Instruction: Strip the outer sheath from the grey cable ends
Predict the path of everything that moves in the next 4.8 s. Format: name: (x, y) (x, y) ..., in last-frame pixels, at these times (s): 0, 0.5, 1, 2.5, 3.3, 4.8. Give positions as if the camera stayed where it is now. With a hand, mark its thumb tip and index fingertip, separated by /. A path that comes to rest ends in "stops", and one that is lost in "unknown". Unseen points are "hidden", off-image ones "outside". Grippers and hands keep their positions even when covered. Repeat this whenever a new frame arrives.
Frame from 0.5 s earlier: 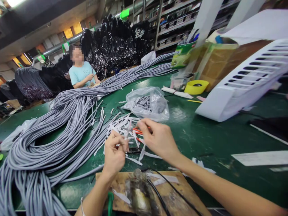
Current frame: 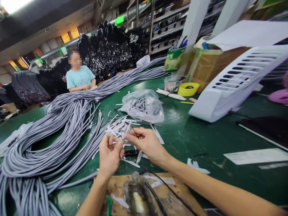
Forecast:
grey cable with coloured inner wires: (122, 140) (111, 146) (123, 138) (124, 138) (118, 136) (118, 141)
thin black pick tool: (135, 132) (145, 122) (156, 113) hidden hidden hidden
left hand: (125, 138)/(111, 144) (115, 133)/(105, 141) (125, 139)/(121, 136) (123, 139)/(128, 139) (118, 136)/(120, 137) (118, 139)/(122, 135)
right hand: (122, 136)/(127, 141) (124, 149)/(122, 153) (143, 112)/(141, 119) (131, 134)/(133, 138) (130, 134)/(132, 136) (135, 136)/(139, 142)

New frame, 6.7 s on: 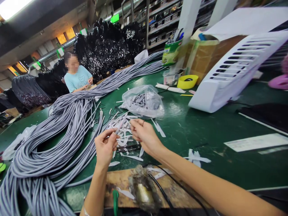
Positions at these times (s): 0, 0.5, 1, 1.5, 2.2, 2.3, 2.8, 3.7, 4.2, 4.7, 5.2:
grey cable with coloured inner wires: (118, 130) (120, 132) (117, 133) (119, 134) (122, 134) (121, 134) (124, 137) (121, 143) (121, 134) (105, 128) (119, 133)
thin black pick tool: hidden hidden hidden hidden hidden hidden hidden hidden hidden (157, 156) (131, 145)
left hand: (119, 132)/(118, 131) (124, 134)/(119, 124) (121, 133)/(121, 132) (117, 135)/(119, 133) (122, 136)/(123, 134) (122, 136)/(121, 133) (120, 140)/(129, 144) (125, 141)/(126, 155) (121, 135)/(110, 140) (109, 127)/(107, 126) (119, 131)/(123, 131)
right hand: (128, 120)/(132, 127) (124, 130)/(123, 134) (127, 124)/(130, 125) (126, 129)/(126, 133) (126, 128)/(127, 135) (127, 127)/(128, 134) (128, 125)/(129, 132) (150, 101)/(152, 110) (120, 133)/(122, 120) (127, 138)/(129, 137) (123, 134)/(120, 132)

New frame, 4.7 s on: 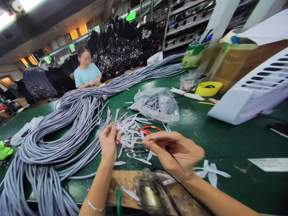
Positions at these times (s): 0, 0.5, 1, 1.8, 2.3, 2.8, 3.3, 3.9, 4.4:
grey cable with coloured inner wires: (115, 125) (131, 132) (134, 132) (124, 143) (127, 136) (118, 135) (120, 129) (119, 129) (119, 125)
thin black pick tool: (176, 160) (144, 146) (148, 147) (149, 151) (148, 148) (142, 150) (152, 129) (136, 130) (161, 112)
left hand: (120, 125)/(117, 124) (132, 129)/(134, 130) (132, 134)/(135, 130) (112, 123)/(116, 133) (125, 128)/(126, 131) (116, 124)/(115, 131) (117, 129)/(118, 130) (120, 130)/(120, 126) (120, 132)/(120, 124)
right hand: (140, 138)/(144, 136) (135, 133)/(132, 131) (138, 134)/(138, 137) (133, 138)/(131, 141) (134, 135)/(132, 138) (135, 141)/(128, 146) (148, 125)/(143, 127) (120, 130)/(120, 133) (144, 111)/(141, 116)

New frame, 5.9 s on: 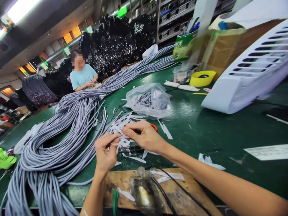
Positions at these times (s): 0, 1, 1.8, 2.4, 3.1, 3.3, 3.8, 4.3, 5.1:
grey cable with coloured inner wires: (121, 136) (122, 137) (113, 137) (114, 139) (112, 138) (121, 135) (119, 137) (122, 139) (113, 134)
left hand: (119, 138)/(125, 136) (121, 140)/(127, 138) (114, 137)/(119, 137) (115, 138)/(119, 136) (114, 134)/(118, 135) (119, 138)/(123, 137) (117, 137)/(122, 140) (120, 140)/(124, 141) (114, 132)/(118, 133)
right hand: (120, 129)/(135, 141) (119, 127)/(134, 140) (126, 126)/(127, 129) (127, 127)/(130, 132) (127, 125)/(126, 123) (125, 130)/(125, 135) (131, 128)/(125, 133) (131, 131)/(127, 136) (122, 136)/(120, 140)

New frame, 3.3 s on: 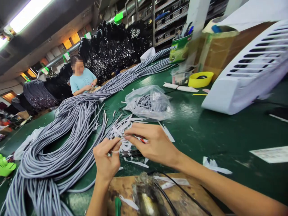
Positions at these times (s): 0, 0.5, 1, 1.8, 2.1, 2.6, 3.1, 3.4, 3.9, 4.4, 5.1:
grey cable with coloured inner wires: (122, 140) (119, 141) (122, 144) (114, 139) (113, 139) (112, 140) (118, 143) (121, 141) (128, 149) (118, 145) (118, 141)
thin black pick tool: hidden hidden hidden (131, 147) (137, 147) (135, 145) (136, 137) (136, 131) (140, 146) (139, 139) (138, 128)
left hand: (119, 143)/(124, 141) (118, 142)/(122, 144) (120, 145)/(125, 145) (114, 136)/(118, 137) (113, 137)/(116, 136) (114, 138)/(115, 136) (123, 141)/(124, 140) (117, 136)/(126, 134) (125, 153)/(131, 152) (116, 141)/(121, 140) (117, 139)/(125, 142)
right hand: (125, 135)/(125, 139) (131, 133)/(125, 137) (132, 136)/(127, 140) (122, 140)/(121, 144) (123, 137)/(121, 140) (123, 137)/(127, 149) (136, 118)/(140, 128) (123, 129)/(131, 141) (125, 148)/(132, 153) (116, 149)/(130, 156) (126, 127)/(136, 136)

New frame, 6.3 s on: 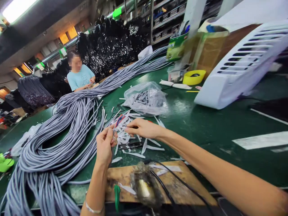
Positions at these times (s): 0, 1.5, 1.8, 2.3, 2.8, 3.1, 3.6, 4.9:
grey cable with coloured inner wires: (113, 130) (125, 134) (124, 135) (122, 134) (121, 136) (118, 142) (118, 138) (112, 129)
thin black pick tool: (133, 127) (146, 121) (145, 127) (140, 132) (135, 137) (137, 143) (137, 148) hidden
left hand: (116, 129)/(117, 126) (124, 136)/(122, 138) (124, 137)/(123, 138) (121, 133)/(114, 130) (119, 130)/(116, 136) (107, 128)/(108, 137) (121, 139)/(122, 136) (115, 131)/(114, 124)
right hand: (122, 133)/(135, 139) (130, 120)/(132, 126) (137, 119)/(134, 125) (129, 111)/(124, 117) (121, 133)/(126, 141) (122, 137)/(124, 144) (125, 136)/(123, 141) (129, 142)/(128, 142)

